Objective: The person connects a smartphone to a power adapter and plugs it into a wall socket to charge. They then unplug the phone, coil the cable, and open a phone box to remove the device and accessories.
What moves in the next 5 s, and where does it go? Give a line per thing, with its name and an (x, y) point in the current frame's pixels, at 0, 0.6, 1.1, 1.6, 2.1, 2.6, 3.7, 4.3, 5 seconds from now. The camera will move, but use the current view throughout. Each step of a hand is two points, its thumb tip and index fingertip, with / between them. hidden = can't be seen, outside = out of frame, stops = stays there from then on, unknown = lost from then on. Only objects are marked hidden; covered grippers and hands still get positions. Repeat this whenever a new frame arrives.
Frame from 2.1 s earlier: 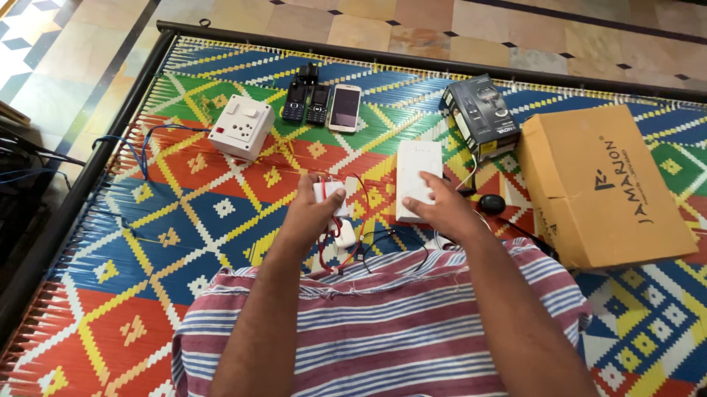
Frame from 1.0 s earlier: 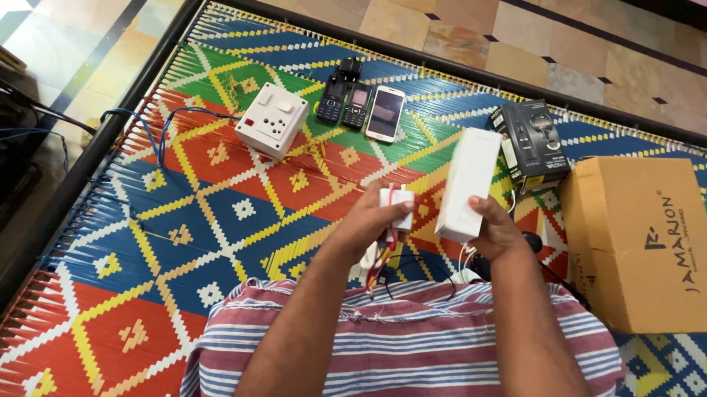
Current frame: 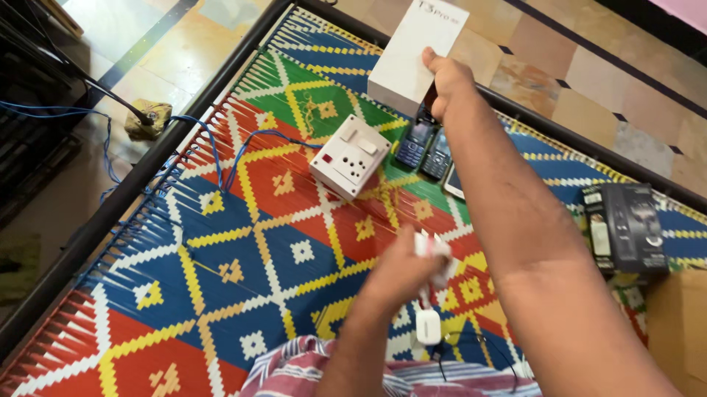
white phone box: (416, 55) (417, 65) (532, 252) (506, 263) (540, 295) stops
white power adapter: (433, 256) (451, 270) (442, 269) (432, 279) (488, 326) (428, 272) (474, 299) (475, 300) (440, 266)
red charging cable: (426, 292) (433, 306) (473, 288) (480, 339) outside (578, 357) (586, 360) (612, 373) outside
left hand: (446, 255)/(431, 237) (463, 279)/(442, 257) (451, 272)/(422, 234) (446, 283)/(417, 248) (512, 320)/(487, 299) (444, 259)/(419, 237) (488, 299)/(464, 271) (492, 301)/(465, 273) (439, 249)/(432, 241)
right hand: (426, 49)/(420, 51) (427, 58)/(419, 59) (556, 259)/(539, 254) (521, 269)/(514, 263) (521, 325)/(540, 270) (550, 330)/(535, 309) outside outside (681, 388)/(615, 325)

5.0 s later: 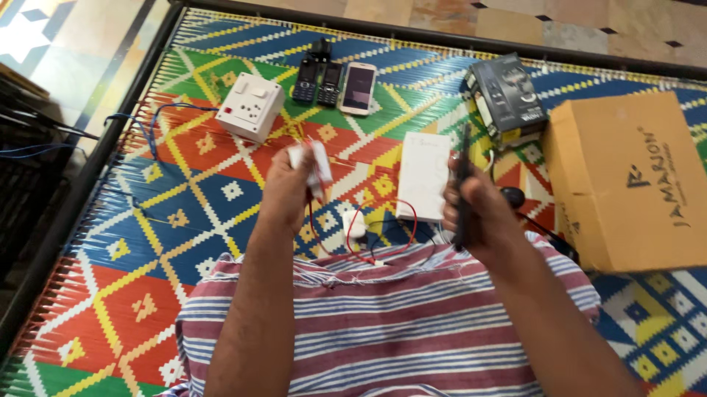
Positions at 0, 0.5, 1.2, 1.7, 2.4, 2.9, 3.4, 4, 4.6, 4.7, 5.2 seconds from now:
white power adapter: (313, 164) (338, 181) (334, 184) stops
red charging cable: (353, 226) (321, 213) (354, 226) stops
dark blue smartphone: (463, 185) (382, 185) (377, 173) (347, 174) (345, 168) (339, 168) (339, 175) (351, 182) (348, 167) (332, 163) (331, 154)
black phone case: (463, 185) (354, 151) (363, 136) (345, 138) (336, 128) (328, 130) (325, 141) (343, 115) (420, 103) (409, 108) (369, 193)
left hand: (307, 150)/(312, 151) (352, 182)/(338, 175) (349, 174)/(333, 161) (348, 163)/(324, 154) (350, 168)/(326, 149) (342, 160)/(333, 154) (342, 165)/(343, 166) (350, 175)/(371, 162) (345, 161)/(356, 149) (327, 151)/(332, 146) (322, 158)/(315, 146)
right hand: (476, 183)/(451, 165) (394, 179)/(384, 170) (384, 191)/(380, 170) (359, 218)/(356, 185) (369, 210)/(364, 176) (363, 214)/(359, 181) (369, 222)/(357, 192) (387, 192)/(387, 176) (442, 153)/(455, 141) (433, 155)/(442, 144) (386, 180)/(395, 169)

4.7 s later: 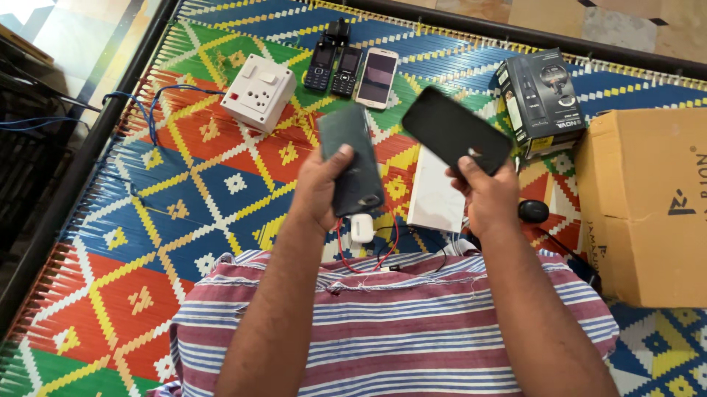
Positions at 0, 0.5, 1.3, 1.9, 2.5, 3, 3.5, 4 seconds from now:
dark blue smartphone: (350, 160) (349, 148) (425, 163) (407, 190) (397, 194) (409, 199) (369, 169) (359, 166)
black phone case: (456, 131) (394, 240) stops
left hand: (346, 147)/(351, 140) (339, 152)/(332, 137) (389, 183)/(410, 175) (378, 178)/(417, 194) (384, 183)/(409, 177) (412, 217)/(393, 160) (351, 167)/(395, 171) (332, 147)/(381, 167)
right hand: (465, 157)/(476, 144) (409, 180)/(419, 168) (452, 162)/(437, 153) (449, 166)/(436, 147) (427, 175)/(421, 149) (426, 180)/(416, 155) (424, 181)/(416, 155) (410, 190)/(398, 168)

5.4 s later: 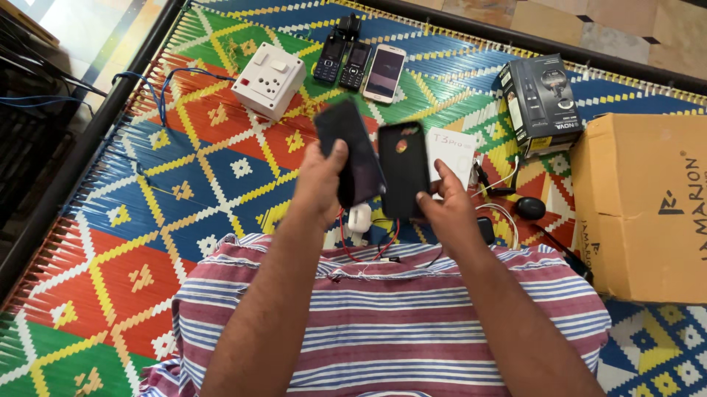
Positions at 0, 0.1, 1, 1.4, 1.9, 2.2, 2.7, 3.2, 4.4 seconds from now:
white power adapter: (349, 185) (349, 185) (349, 185) (349, 185) (349, 185) (349, 185) (349, 185) (349, 185) (378, 185)
red charging cable: (365, 260) (365, 260) (365, 260) (365, 260) (365, 260) (365, 260) (365, 260) (365, 260) (276, 224)
dark blue smartphone: (349, 152) (369, 167) (378, 165) (377, 157) (380, 150) (387, 150) (383, 150) (333, 116) (283, 117)
black phone case: (403, 170) (410, 161) (380, 160) (376, 153) (383, 145) (391, 144) (388, 144) (336, 111) (225, 127)
left hand: (340, 140)/(341, 136) (358, 152)/(364, 146) (345, 150)/(357, 152) (349, 150)/(353, 146) (362, 157)/(354, 142) (377, 161)/(359, 140) (385, 173)/(359, 142) (324, 127)/(302, 103) (264, 115)/(273, 106)
right hand: (419, 197)/(432, 165) (421, 187)/(422, 163) (409, 189)/(396, 165) (410, 191)/(403, 168) (426, 176)/(414, 167) (434, 172)/(421, 168) (400, 194)/(418, 163) (398, 194)/(398, 178) (397, 201)/(382, 183)

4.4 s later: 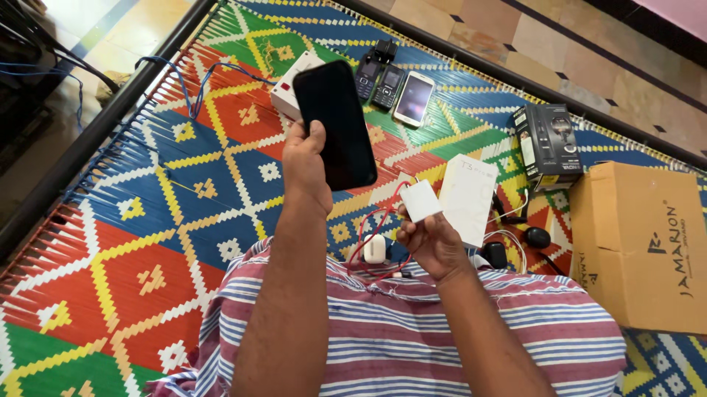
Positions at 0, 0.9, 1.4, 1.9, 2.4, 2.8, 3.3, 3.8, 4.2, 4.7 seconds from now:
white power adapter: (420, 201) (461, 109) (335, 87) (324, 94) (349, 74) (368, 136) (375, 151) (375, 148) (366, 142) (365, 142)
red charging cable: (370, 226) (399, 271) (370, 211) (373, 204) (404, 226) (402, 211) (406, 218) (405, 212) stops
dark blue smartphone: (335, 125) (412, 180) (455, 213) (446, 201) (393, 163) (369, 148) (384, 170) (373, 161) stops
black phone case: (335, 125) (415, 180) (455, 213) (446, 201) (393, 163) (369, 148) (384, 170) (373, 161) stops
left hand: (319, 120)/(326, 113) (397, 164)/(424, 169) (438, 202)/(442, 205) (437, 186)/(441, 192) (384, 157)/(354, 159) (367, 124)/(370, 125) (371, 131)/(379, 143) (356, 127)/(362, 136) (345, 122)/(358, 130) (345, 118)/(364, 128)
right hand: (432, 218)/(412, 200) (475, 121)/(455, 112) (354, 91)/(342, 79) (339, 97)/(325, 90) (362, 78)/(361, 61) (392, 149)/(387, 125) (395, 161)/(394, 148) (395, 158)/(403, 147) (390, 145)/(400, 126) (377, 155)/(380, 127)

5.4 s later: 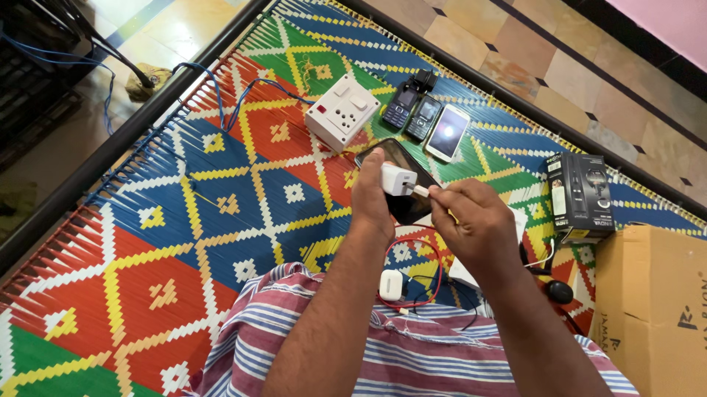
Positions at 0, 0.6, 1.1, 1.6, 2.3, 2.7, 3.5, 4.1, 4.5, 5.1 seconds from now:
white power adapter: (398, 180) (397, 184) (395, 184) (395, 181) (365, 119) (356, 115) (351, 116) (351, 123) stops
red charging cable: (436, 256) (440, 253) (433, 246) (410, 238) (356, 206) (349, 209) (344, 209) (345, 212) (348, 218) (362, 214)
dark blue smartphone: (400, 182) (398, 180) (398, 179) (383, 141) (323, 177) (301, 167) (292, 166) (301, 167) (305, 175) (318, 151)
black phone case: (400, 182) (398, 180) (398, 179) (383, 141) (323, 177) (301, 167) (292, 166) (301, 167) (305, 175) (318, 151)
left hand: (374, 152)/(388, 160) (380, 156)/(390, 164) (376, 159)/(387, 162) (367, 165)/(387, 153) (319, 175)/(305, 160) (294, 167)/(280, 153) (283, 167)/(269, 151) (293, 166)/(279, 150) (300, 173)/(284, 159) (305, 166)/(302, 156)
right hand: (431, 201)/(431, 189) (422, 205)/(422, 194) (418, 203)/(421, 196) (399, 213)/(416, 170) (367, 124)/(372, 100) (354, 119)/(360, 97) (344, 121)/(355, 99) (346, 134)/(356, 110) (346, 136)/(361, 96) (376, 148)/(379, 117)

